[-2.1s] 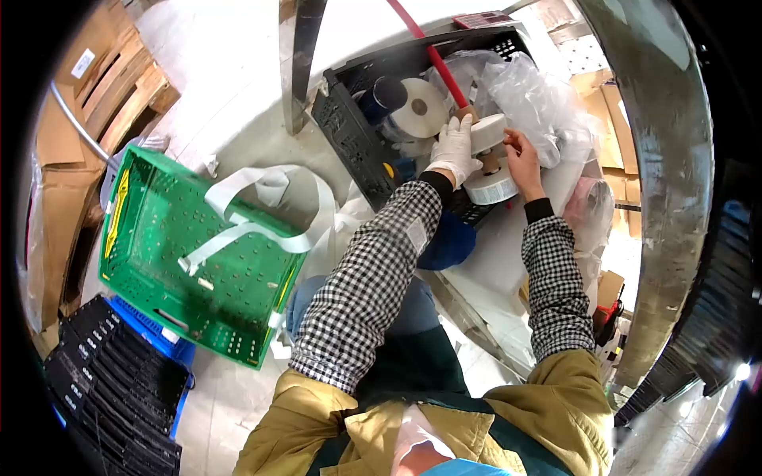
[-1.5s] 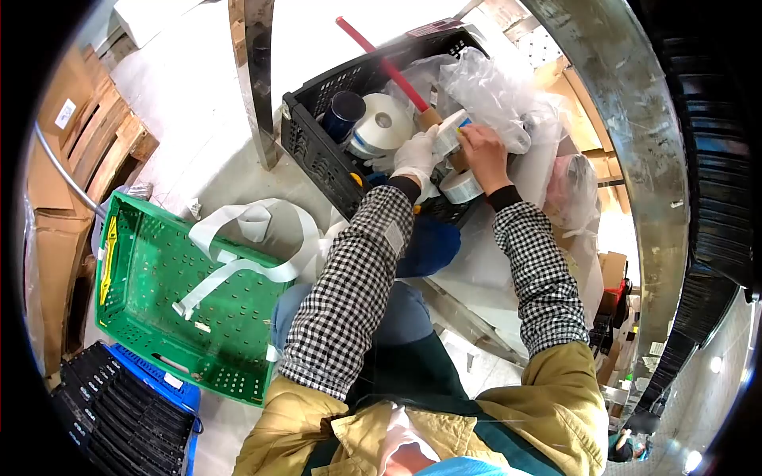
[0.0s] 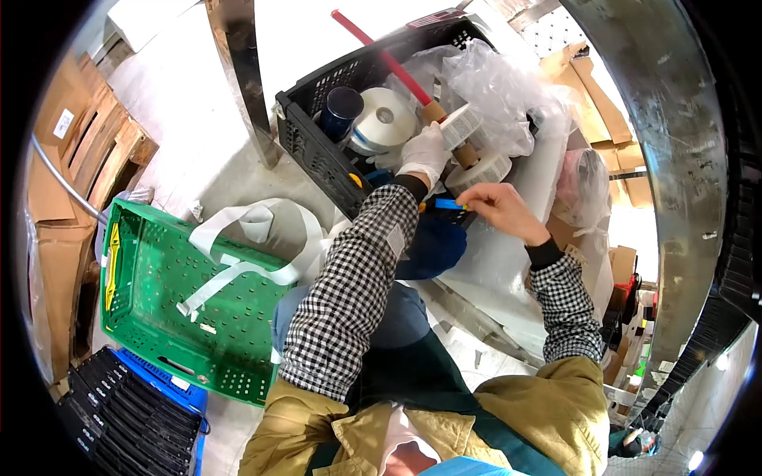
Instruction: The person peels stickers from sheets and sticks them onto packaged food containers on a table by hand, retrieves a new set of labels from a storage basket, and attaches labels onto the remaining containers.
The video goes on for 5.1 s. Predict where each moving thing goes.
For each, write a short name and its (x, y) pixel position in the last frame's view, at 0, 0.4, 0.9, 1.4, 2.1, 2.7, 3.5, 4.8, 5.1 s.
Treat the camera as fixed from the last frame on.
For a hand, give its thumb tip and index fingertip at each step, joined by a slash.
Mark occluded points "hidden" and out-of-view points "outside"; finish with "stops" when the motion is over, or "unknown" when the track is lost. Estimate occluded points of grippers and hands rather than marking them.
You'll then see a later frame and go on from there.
piece of blue tape: (450, 205) (457, 159) (484, 152) (490, 158) (499, 166) (516, 206) (532, 224) hidden hidden
left hand: (448, 154)/(437, 131) (451, 144)/(439, 119) (439, 151)/(427, 110) (452, 189)/(449, 179) (478, 178)/(477, 165) (488, 185)/(480, 167) (473, 182)/(465, 176) unknown
right hand: (471, 204)/(463, 200) (464, 148)/(464, 145) (486, 150)/(482, 141) (498, 193)/(502, 174) (494, 182)/(497, 179) (508, 181)/(507, 183) (525, 194)/(523, 197) unknown

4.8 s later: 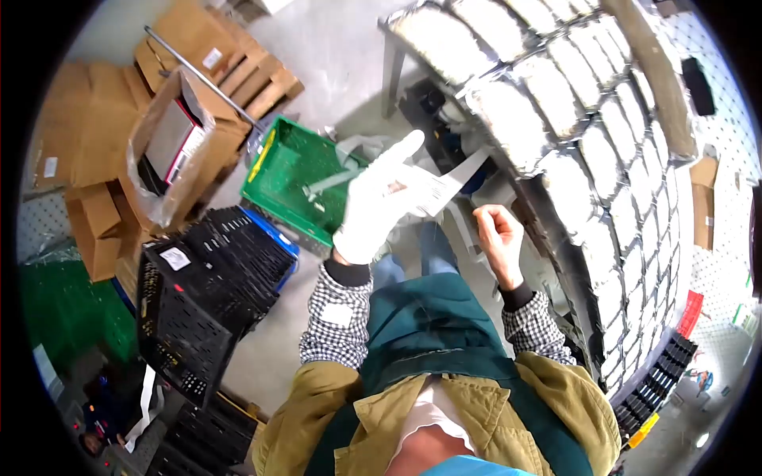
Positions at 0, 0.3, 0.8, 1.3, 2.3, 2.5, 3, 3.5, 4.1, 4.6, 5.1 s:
strip of white labels: (443, 190) (581, 373) (577, 328) (557, 137) (577, 140) (591, 158) (582, 153) (592, 122) (609, 98) (642, 101) (636, 108)
left hand: (423, 187)/(412, 141) (568, 400)/(607, 300) (571, 328)/(582, 313) (560, 132)/(551, 122) (571, 144)/(567, 139) (609, 133)/(606, 121) (587, 145)/(586, 137) (592, 115)/(588, 113) (611, 84)/(605, 87) (644, 92)/(641, 87) (643, 95)/(637, 95)
right hand: (476, 214)/(475, 212) (609, 362)/(597, 357) (593, 331)/(611, 318) (644, 144)/(645, 140) (601, 159)/(614, 143) (596, 163)/(596, 148) (584, 112)/(583, 119) (609, 122)/(602, 124) (609, 95)/(598, 96) (610, 66)/(619, 69) (635, 68)/(628, 74)

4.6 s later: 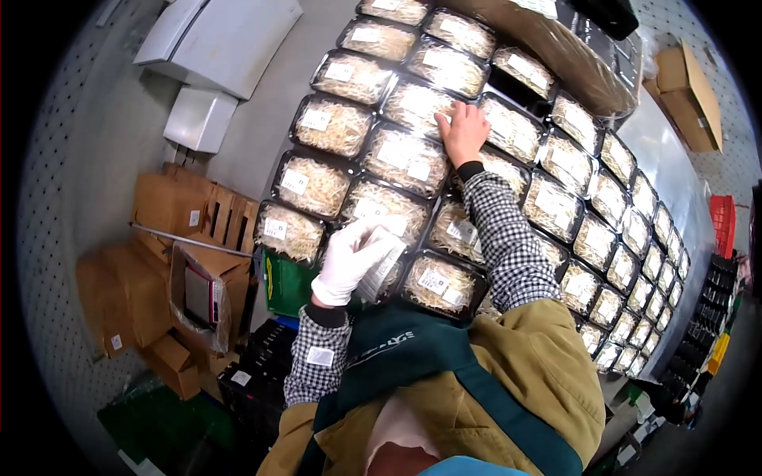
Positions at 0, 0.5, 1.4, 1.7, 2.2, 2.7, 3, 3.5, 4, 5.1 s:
strip of white labels: (381, 264) (400, 250) (403, 212) (380, 224) (354, 243) (277, 347) (259, 365) (288, 326) (283, 305) (290, 261)
left hand: (391, 239)/(395, 224) (423, 205)/(426, 199) (391, 182)/(394, 177) (360, 196)/(361, 183) (336, 214)/(338, 212) (260, 337)/(266, 336) (237, 342)/(237, 333) (283, 307)/(286, 303) (275, 285)/(274, 264) (283, 234)/(290, 223)
right hand: (442, 114)/(455, 106) (459, 105)/(459, 115) (480, 28)/(484, 34) (475, 33)/(485, 35) (368, 174)/(365, 176) (305, 254)/(313, 250) (293, 249)/(298, 239) (314, 231)/(321, 232) (304, 216)/(313, 216) (333, 134)/(349, 133)

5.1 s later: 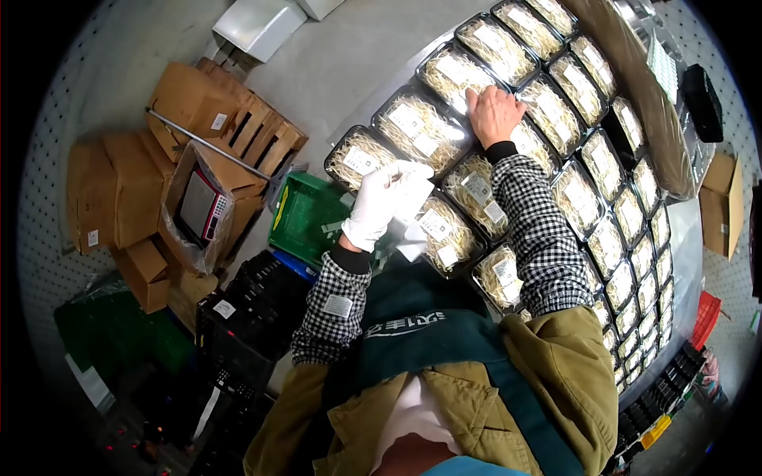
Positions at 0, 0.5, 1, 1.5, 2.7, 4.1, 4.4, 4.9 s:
strip of white labels: (411, 211) (429, 206) (452, 158) (463, 172) (449, 221) hidden hidden hidden
sheet of green stickers: (663, 67) (663, 67) (663, 67) (663, 67) (663, 67) (663, 67) (666, 68) (652, 138)
left hand: (418, 178)/(425, 168) (459, 170)/(465, 163) (451, 128)/(454, 128) (470, 148)/(474, 133) (427, 204)/(433, 184) (381, 200)/(378, 199) (343, 281)/(324, 275) (574, 260)/(569, 209)
right hand: (473, 94)/(487, 101) (510, 84)/(509, 92) (476, 120)/(469, 126) (539, 38)/(551, 44) (578, 40)/(581, 34) (620, 262)/(617, 259) (678, 107)/(674, 115) (690, 205)/(689, 196)

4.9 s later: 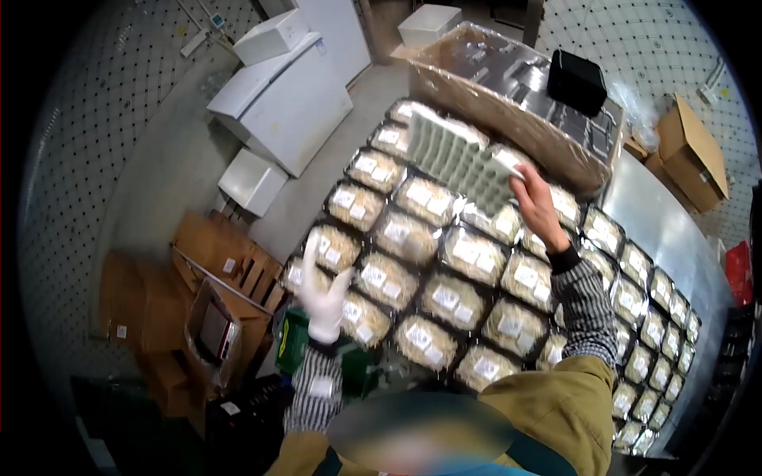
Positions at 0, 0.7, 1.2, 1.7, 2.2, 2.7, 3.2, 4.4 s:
sheet of green stickers: (458, 161) outside outside (611, 465) (633, 445) (664, 424) (661, 426) (664, 411)
left hand: (346, 272)/(311, 241) outside (609, 474)/(607, 472) (633, 452)/(630, 453) (653, 433)/(655, 425) (678, 412)/(677, 408) (676, 409)/(671, 411) (671, 402)/(668, 395)
right hand: (513, 179)/(511, 173) outside outside/(647, 471) (656, 439)/(668, 435) (675, 407)/(677, 406) (685, 403)/(687, 397) (693, 398)/(695, 392) (686, 314)/(686, 313)

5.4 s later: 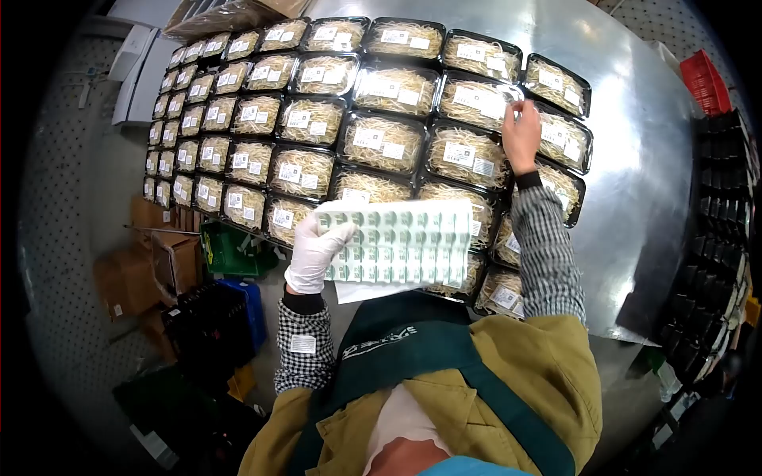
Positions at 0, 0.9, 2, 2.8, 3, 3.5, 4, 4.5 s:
sheet of green stickers: (396, 244) (298, 280) (325, 248) (289, 286) (278, 280) (243, 259) (251, 213) (250, 196)
left hand: (354, 227)/(353, 204) (260, 252)/(264, 246) (277, 216)/(282, 211) (270, 249)/(278, 248) (251, 243)/(258, 241) (211, 224)/(218, 220) (219, 194)/(228, 181) (239, 167)/(243, 173)
right hand: (502, 112)/(509, 110) (342, 272)/(334, 250) (497, 231)/(510, 226) (311, 277)/(304, 269) (339, 274)/(343, 265) (389, 232)/(409, 226) (398, 145)/(403, 149) (251, 169)/(248, 152)

